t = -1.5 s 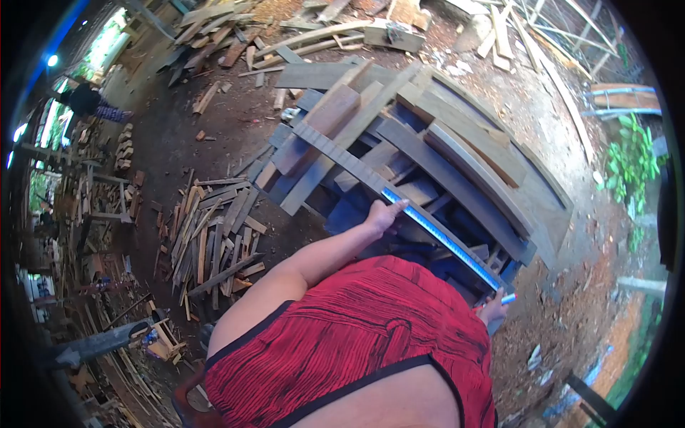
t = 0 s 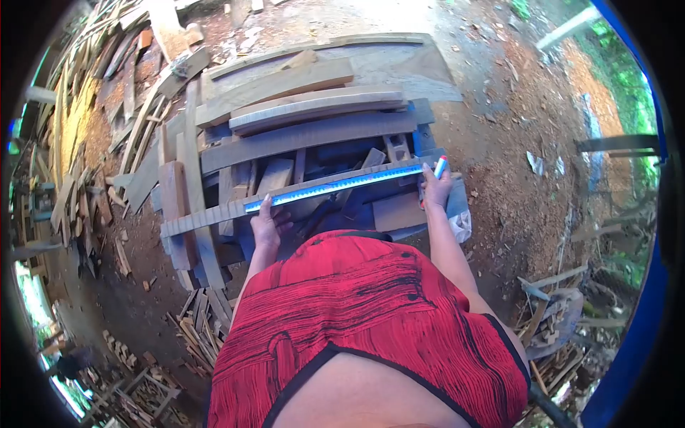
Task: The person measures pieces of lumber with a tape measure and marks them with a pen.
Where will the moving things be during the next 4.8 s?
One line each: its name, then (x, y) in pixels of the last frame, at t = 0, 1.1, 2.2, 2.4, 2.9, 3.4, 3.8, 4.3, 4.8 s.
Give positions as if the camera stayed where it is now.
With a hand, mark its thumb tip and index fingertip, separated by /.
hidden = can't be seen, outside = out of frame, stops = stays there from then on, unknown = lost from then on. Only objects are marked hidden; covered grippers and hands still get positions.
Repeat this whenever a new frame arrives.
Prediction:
blue metal ruler: (334, 186) (332, 185) (329, 188) (327, 187) (323, 189) (322, 189) (243, 207) (324, 187) (302, 192)
white marker with red cap: (438, 173) (437, 176) outside outside outside (100, 402) hidden hidden hidden

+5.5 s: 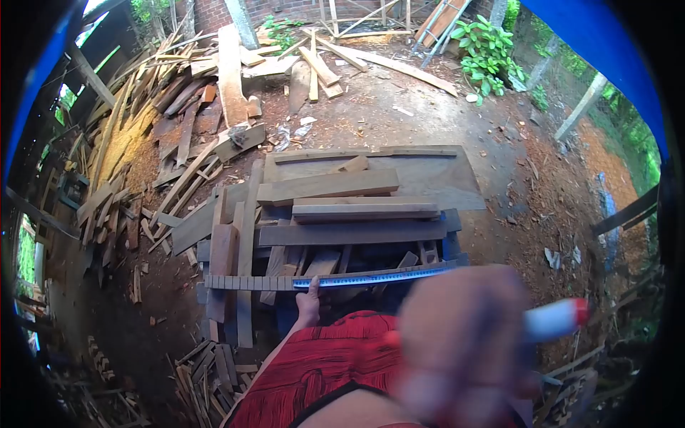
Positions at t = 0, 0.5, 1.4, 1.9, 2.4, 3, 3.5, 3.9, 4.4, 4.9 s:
blue metal ruler: (375, 279) (376, 278) (381, 276) (390, 278) (383, 278) (385, 277) (384, 278) (380, 277) (379, 280) (385, 278)
white marker with red cap: (503, 326) (560, 365) (473, 267) (465, 269) (464, 267) (465, 266) (468, 266) stops
left hand: (316, 278)/(323, 287) (317, 278)/(324, 288) (318, 279)/(322, 287) (323, 278)/(328, 288) (318, 278)/(323, 286) (322, 275)/(307, 289) (318, 279)/(293, 286) stops
right hand: (516, 389)/(478, 406) (595, 407)/outside (464, 265)/(476, 260) (458, 266)/(463, 265) (457, 266)/(463, 266) (455, 265)/(460, 268) (457, 263)/(462, 267) (457, 263)/(461, 267) (456, 262)/(461, 267) (460, 267)/(461, 266)

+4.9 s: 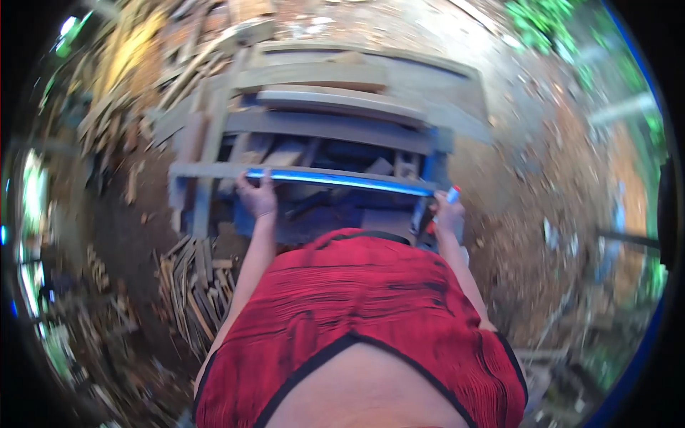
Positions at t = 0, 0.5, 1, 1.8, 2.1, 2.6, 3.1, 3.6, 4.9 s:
blue metal ruler: (341, 181) (347, 180) (341, 181) (374, 125) (405, 104) (419, 99) (430, 105) (415, 113) (320, 166)
white marker with red cap: (449, 200) (445, 208) (444, 202) (477, 198) (491, 205) (503, 216) (508, 213) (504, 208) (448, 193)
slotted wooden fretboard strip: (308, 173) (308, 173) (308, 173) (294, 172) (302, 170) (312, 179) (334, 165) stops
left hand: (268, 170)/(246, 173) (270, 169)/(247, 172) (266, 173)/(245, 172) (253, 178)/(231, 159) (271, 192)/(267, 167) (279, 189)/(278, 167) (313, 175)/(309, 154) (306, 171)/(304, 151) (217, 167)/(227, 158)
right hand: (438, 194)/(439, 193) (434, 202)/(437, 194) (432, 199)/(437, 192) (483, 177)/(487, 174) (499, 182)/(499, 180) (519, 197)/(523, 196) (520, 194)/(519, 194) (516, 190)/(517, 188) (450, 173)/(452, 171)

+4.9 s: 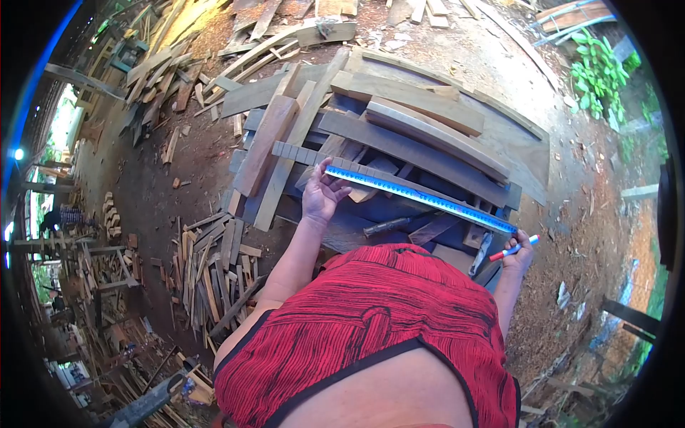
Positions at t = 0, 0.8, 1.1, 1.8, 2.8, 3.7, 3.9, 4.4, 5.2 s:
blue metal ruler: (424, 198) (445, 216) (457, 214) (458, 212) stops
white marker with red cap: (514, 248) (514, 264) (520, 257) (523, 248) stops
left hand: (318, 167)/(329, 160) (352, 180)/(357, 182) (376, 180)/(377, 189) (384, 182)/(383, 186) (379, 183)/(376, 178) (385, 195)/(376, 175) (389, 197)/(378, 175) (393, 202)/(376, 175) (394, 206)/(374, 175)
right hand: (520, 232)/(521, 230) (519, 246)/(519, 244) (525, 239)/(525, 239) (522, 234)/(524, 233) stops

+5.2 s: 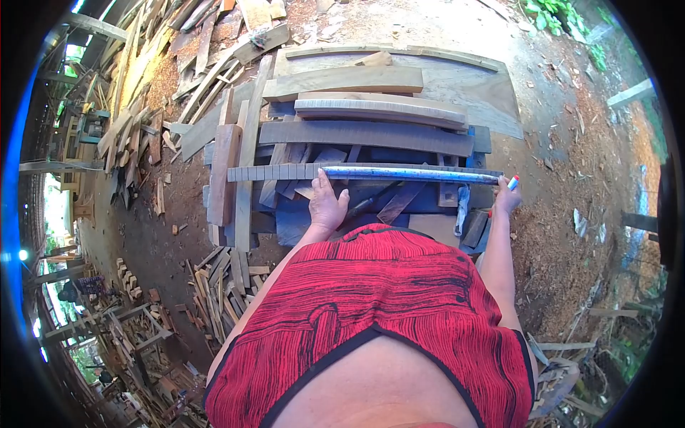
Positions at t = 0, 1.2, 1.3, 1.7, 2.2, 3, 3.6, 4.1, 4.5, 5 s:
blue metal ruler: (413, 173) (412, 175) (411, 175) (412, 174) (412, 175) (406, 178) (397, 177) (398, 177) (384, 177) (389, 178)
white marker with red cap: (510, 189) (508, 188) (508, 189) (509, 190) (508, 189) (349, 159) (332, 164) (334, 165) (384, 164) (392, 189)
left hand: (346, 193)/(317, 170) (349, 200)/(331, 165) (352, 204)/(337, 167) (352, 206)/(332, 169) (351, 207)/(333, 168) (345, 208)/(331, 170) (340, 208)/(332, 178) (341, 208)/(334, 178) (341, 208)/(330, 171) (299, 195)/(286, 167)
right hand: (500, 176)/(502, 178) (500, 176)/(502, 178) (500, 176)/(502, 179) (500, 176)/(502, 179) (501, 177)/(502, 179) (341, 159)/(342, 153) (323, 167)/(325, 160) (326, 167)/(326, 160) (376, 165)/(377, 159) (387, 184)/(379, 176)

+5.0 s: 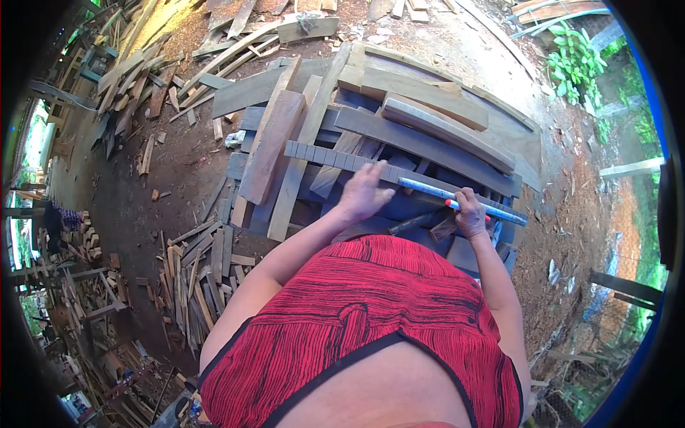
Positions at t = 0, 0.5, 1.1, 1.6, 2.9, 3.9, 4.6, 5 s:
blue metal ruler: (464, 200) (426, 187) (371, 168) (379, 169) (383, 172) (382, 173) (387, 175) (404, 202)
white marker with red cap: (466, 210) (416, 180) (367, 160) (374, 161) (501, 208) (503, 209) (457, 208) (479, 236)
slotted wooden fretboard strip: (410, 178) (409, 176) (412, 179) (414, 182) (420, 183) (422, 183) (426, 182) (430, 183)
left hand: (390, 193)/(382, 161) (294, 163)/(279, 147) (287, 161)/(281, 145) (300, 147)/(287, 146) (301, 148)/(288, 147) (300, 149)/(288, 149) (302, 151)/(288, 148) (304, 134)/(295, 132)
right hand: (460, 205)/(457, 196) (405, 181)/(404, 177) (357, 162)/(354, 159) (364, 162)/(362, 155) (515, 192)/(503, 192) (516, 202)/(506, 205) (451, 201)/(454, 194) (474, 230)/(477, 226)

